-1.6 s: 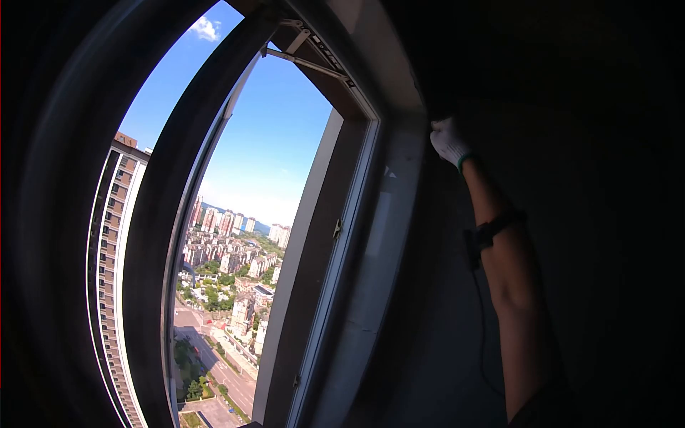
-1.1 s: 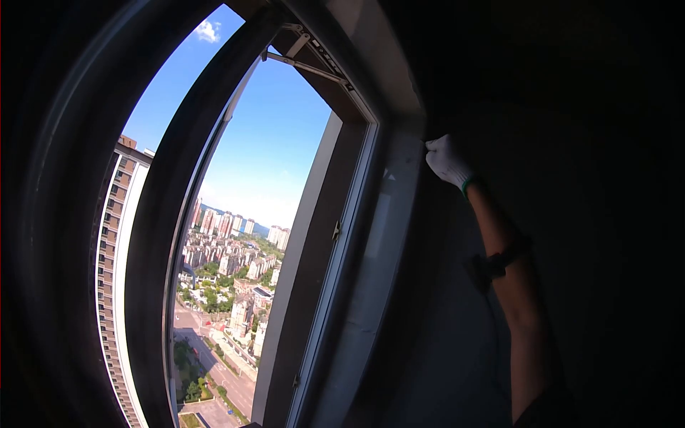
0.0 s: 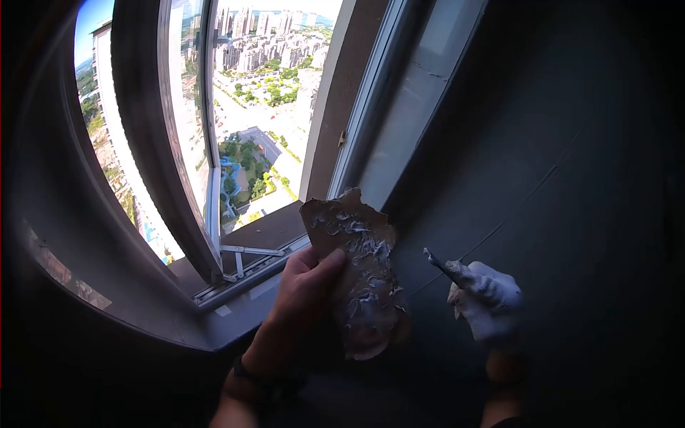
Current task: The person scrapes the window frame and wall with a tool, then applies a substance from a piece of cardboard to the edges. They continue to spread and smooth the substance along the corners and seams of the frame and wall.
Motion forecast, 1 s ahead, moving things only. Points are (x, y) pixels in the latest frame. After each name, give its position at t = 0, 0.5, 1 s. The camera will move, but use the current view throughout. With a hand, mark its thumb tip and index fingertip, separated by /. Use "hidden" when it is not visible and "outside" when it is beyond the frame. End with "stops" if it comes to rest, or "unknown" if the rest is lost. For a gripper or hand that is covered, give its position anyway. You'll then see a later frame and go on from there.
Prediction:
small metal scraper: (445, 270) (443, 303) (430, 303)
torn cardboard piece smeared with paste: (359, 273) (379, 293) (384, 295)
left hand: (340, 252)/(354, 244) (366, 283)/(375, 272) (370, 297)/(376, 279)
right hand: (460, 292)/(451, 263) (465, 313)/(447, 299) (443, 313)/(430, 302)

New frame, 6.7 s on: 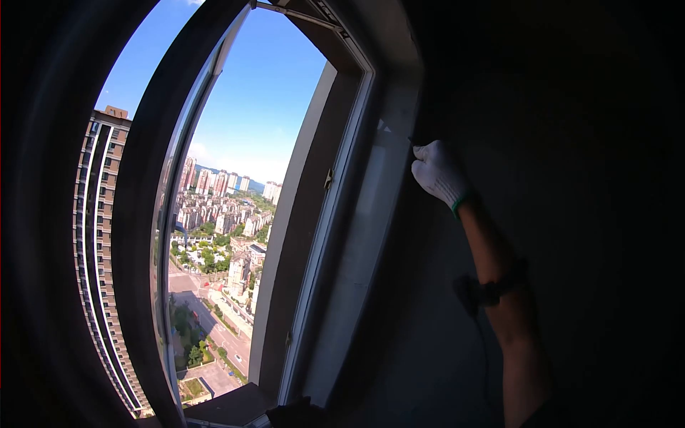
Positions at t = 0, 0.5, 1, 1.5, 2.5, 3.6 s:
small metal scraper: (414, 144) (390, 232) (381, 364) (408, 351) (369, 343) (376, 314)
torn cardboard piece smeared with paste: (298, 417) (308, 427) outside outside outside outside
right hand: (416, 163)/(416, 160) (392, 250)/(394, 243) (393, 376)/(389, 361) (417, 360)/(401, 338) (367, 344)/(363, 340) (374, 315)/(370, 312)

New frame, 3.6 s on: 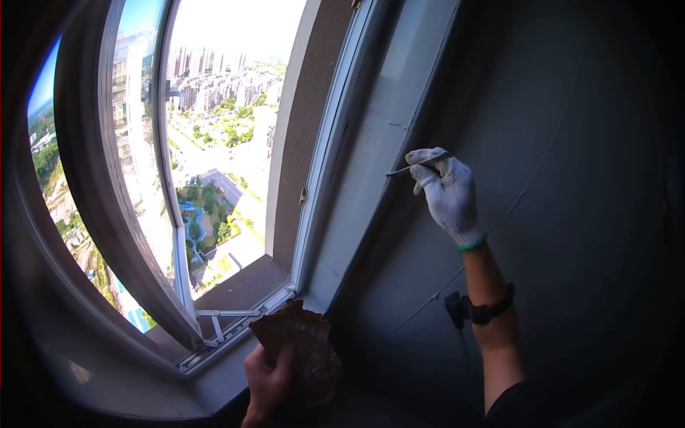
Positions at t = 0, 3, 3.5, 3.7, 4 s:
small metal scraper: (417, 164) hidden hidden hidden (400, 186)
torn cardboard piece smeared with paste: (303, 351) hidden hidden hidden (269, 341)

